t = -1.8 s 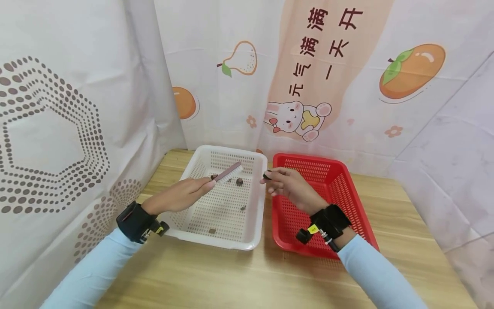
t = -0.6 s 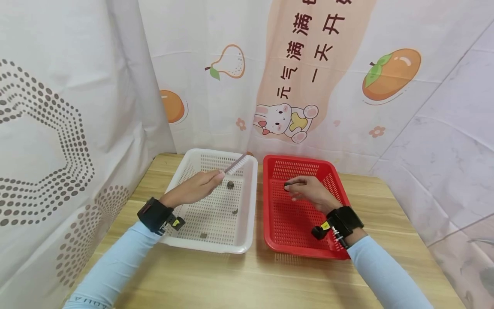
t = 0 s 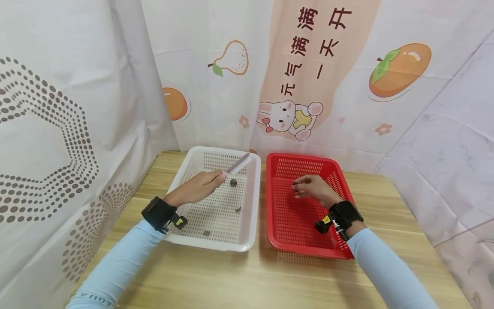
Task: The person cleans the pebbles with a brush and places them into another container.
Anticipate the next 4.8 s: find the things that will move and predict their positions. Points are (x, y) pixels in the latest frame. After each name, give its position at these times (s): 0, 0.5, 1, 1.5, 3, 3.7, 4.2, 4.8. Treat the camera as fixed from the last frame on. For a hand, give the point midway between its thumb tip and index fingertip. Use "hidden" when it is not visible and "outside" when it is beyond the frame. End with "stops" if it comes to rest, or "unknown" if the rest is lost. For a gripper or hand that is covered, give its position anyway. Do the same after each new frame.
pink brush with white bristles: (236, 166) (231, 164) (229, 164) (229, 164) (219, 161) (216, 158) stops
dark round pebble: (295, 185) (296, 187) (299, 185) hidden hidden (314, 186) stops
left hand: (224, 182) (223, 181) (220, 181) (222, 180) (213, 177) (211, 176) stops
right hand: (300, 185) (300, 184) (304, 187) (311, 191) (314, 179) (249, 167) (236, 173) (217, 184)

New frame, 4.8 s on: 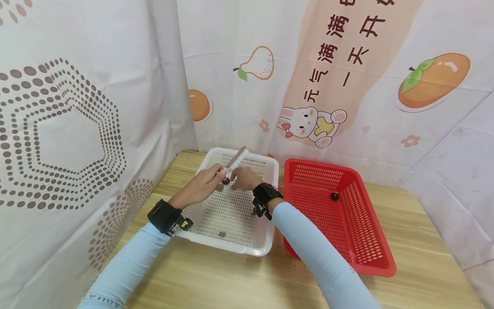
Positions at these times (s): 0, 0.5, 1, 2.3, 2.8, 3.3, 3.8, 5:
pink brush with white bristles: (234, 160) (232, 158) (229, 156) (230, 157) (232, 156) (235, 155) (240, 163) (242, 170)
mud-coated brown pebble: (220, 187) (220, 187) (220, 187) (227, 186) (240, 180) (262, 177) (265, 180) (251, 176)
left hand: (228, 176) (226, 174) (224, 172) (225, 173) (225, 172) (229, 172) (231, 179) (232, 185)
right hand: (235, 186) (229, 187) (225, 189) (232, 190) (244, 176) (263, 174) (266, 180) (256, 175)

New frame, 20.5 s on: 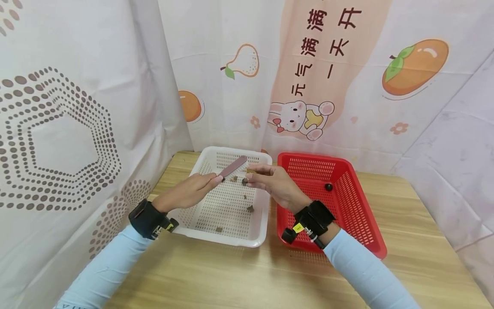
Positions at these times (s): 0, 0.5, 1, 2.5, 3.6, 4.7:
left hand: (220, 185) (224, 185) (227, 183) stops

